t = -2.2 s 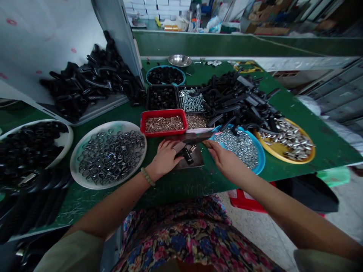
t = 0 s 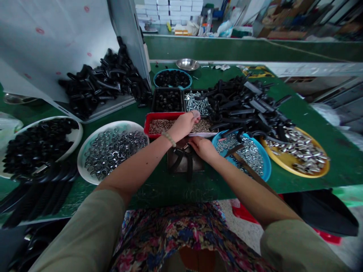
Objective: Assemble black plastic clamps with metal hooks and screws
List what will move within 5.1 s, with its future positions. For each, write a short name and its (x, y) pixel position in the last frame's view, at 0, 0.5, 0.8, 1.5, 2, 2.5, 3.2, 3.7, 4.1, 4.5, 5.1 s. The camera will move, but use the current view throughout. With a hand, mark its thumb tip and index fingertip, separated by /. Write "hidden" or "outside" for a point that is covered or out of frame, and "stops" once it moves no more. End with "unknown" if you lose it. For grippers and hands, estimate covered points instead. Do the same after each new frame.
wooden-handled hammer: (242, 162) (242, 162) (242, 161) (212, 151) (205, 149) (225, 152) (227, 157) (220, 159) (221, 161) stops
left hand: (195, 118)/(199, 121) (184, 150)/(185, 150) (185, 153)/(184, 152) (182, 162)/(185, 154) (181, 158)/(183, 150) (200, 124)/(200, 128) (201, 119)/(203, 120) (187, 148)/(189, 142) (187, 150)/(188, 150) (188, 151)/(189, 150) (185, 156)/(189, 154)
right hand: (189, 143)/(189, 143) (194, 145)/(189, 142) (217, 155)/(212, 149) (217, 162)/(212, 149) (207, 157)/(204, 146) (224, 160)/(222, 150) (226, 162)/(223, 155) (220, 165)/(217, 157) (221, 167)/(217, 159) (220, 167)/(217, 160) (218, 169)/(215, 161)

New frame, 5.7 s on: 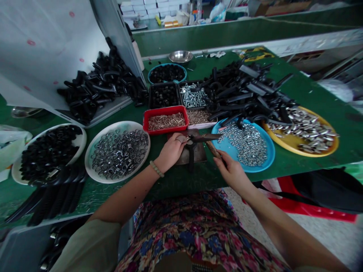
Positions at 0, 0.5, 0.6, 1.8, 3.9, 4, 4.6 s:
wooden-handled hammer: (215, 152) (216, 153) (217, 154) (213, 155) (230, 150) stops
black hand-grip clamp: (189, 150) (190, 150) (190, 151) (190, 151) (186, 146) (185, 147) (178, 152)
left hand: (186, 142)/(187, 142) (186, 145)/(188, 142) (186, 146)/(188, 144) (187, 148)/(187, 146) (85, 131)/(81, 134) (81, 131)/(78, 132) (152, 155)/(154, 149)
right hand: (215, 159)/(212, 151) (216, 160)/(212, 153) (216, 160)/(213, 153) (213, 162)/(209, 155) (187, 154)/(195, 155) (187, 154)/(195, 153) (187, 149)/(180, 153)

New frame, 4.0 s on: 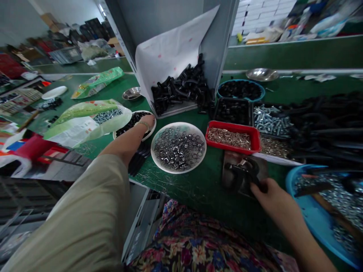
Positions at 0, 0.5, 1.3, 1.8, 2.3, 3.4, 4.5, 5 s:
black hand-grip clamp: (244, 174) (256, 181) (253, 184) (119, 146) (127, 154) (59, 237) outside hidden
stack of black clamps: (140, 158) (140, 158) (140, 158) (140, 158) (133, 159) (75, 221) outside hidden
left hand: (157, 120)/(155, 121) (233, 171)/(230, 165) (230, 197)/(232, 192) (112, 151)/(115, 148) (124, 145)/(125, 144) (58, 254)/(72, 232) outside unknown
right hand: (248, 183)/(260, 188) (270, 184)/(253, 181) (255, 195)/(253, 189) (118, 150)/(123, 162) (133, 147)/(140, 155) (74, 261)/(74, 214) (134, 226)/(136, 212) (169, 195)/(167, 185)

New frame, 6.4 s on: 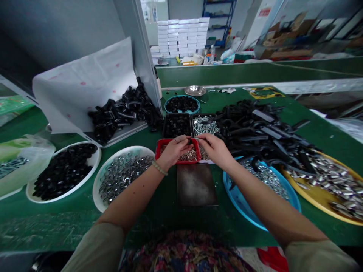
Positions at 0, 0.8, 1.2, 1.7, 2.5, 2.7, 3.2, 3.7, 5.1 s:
screw with black knob: (194, 139) (200, 193) (194, 193) (196, 208) (319, 232) (307, 228) (243, 209) (228, 200) (208, 191)
small metal hook: hidden hidden hidden (152, 174) (190, 185) (202, 188) (237, 199) (221, 193) (206, 182)
left hand: (190, 140)/(191, 138) (199, 199)/(200, 190) (157, 172)/(160, 170) (158, 175)/(155, 174) (280, 188)/(281, 189) (271, 188)/(276, 185) (241, 199)/(238, 194) (219, 194)/(229, 184) (203, 183)/(197, 170)
right hand: (199, 140)/(197, 139) (206, 183)/(207, 192) (196, 199)/(195, 192) (201, 220)/(193, 214) (321, 236)/(325, 228) (312, 233)/(311, 224) (249, 217)/(240, 208) (232, 203)/(227, 194) (215, 204)/(203, 193)

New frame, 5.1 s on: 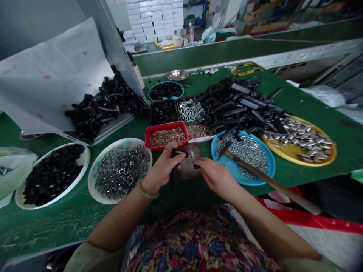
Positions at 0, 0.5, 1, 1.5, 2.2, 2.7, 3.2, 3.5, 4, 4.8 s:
wooden-handled hammer: (258, 174) (258, 174) (258, 174) (258, 174) (258, 174) (258, 174) (258, 174) (258, 174) (258, 174) (207, 159)
screw with black knob: (195, 162) (200, 174) (202, 175) (200, 184) (192, 172) hidden hidden hidden hidden hidden
black plastic handle with slot: (176, 160) (185, 168) (179, 167) (188, 172) (185, 168) (187, 165) stops
small metal hook: (192, 155) (196, 167) (199, 168) hidden hidden hidden hidden hidden hidden hidden
left hand: (188, 155)/(183, 146) (195, 163)/(189, 153) (189, 163)/(184, 151) (198, 180)/(196, 165) (195, 180)/(185, 150) (187, 172)/(192, 160) (187, 172)/(185, 155) stops
right hand: (201, 171)/(190, 164) (205, 178)/(199, 173) (209, 180)/(201, 175) (204, 187)/(198, 183) (193, 174)/(198, 173) (173, 137)/(174, 138) (187, 146)/(182, 146) (191, 154)/(190, 155) (200, 159)/(200, 148) (209, 164)/(206, 156)

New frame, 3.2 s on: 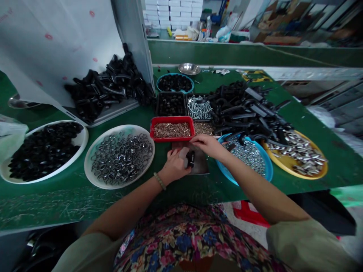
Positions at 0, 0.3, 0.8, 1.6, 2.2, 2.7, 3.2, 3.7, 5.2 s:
wooden-handled hammer: (241, 156) (241, 156) (241, 156) (214, 157) (267, 178) stops
black plastic handle with slot: (190, 159) (190, 159) (190, 158) (190, 159) (190, 147) (190, 148) (186, 152) (194, 154) (197, 165)
silver metal spring: hidden hidden hidden hidden hidden (230, 155) (197, 149) (204, 142) hidden
left hand: (189, 167)/(189, 150) (189, 167)/(189, 150) (190, 166)/(189, 149) (189, 165)/(191, 150) (200, 144)/(194, 139) (202, 149)/(193, 138) (197, 155)/(189, 135) (204, 153)/(205, 151) (204, 157)/(205, 156)
right hand: (193, 141)/(188, 141) (195, 150)/(194, 151) (204, 156)/(205, 146) (214, 162)/(211, 154) (279, 153)/(275, 150) (228, 156)/(228, 150) (197, 150)/(197, 146) (209, 144)/(204, 139) (209, 148)/(205, 158)

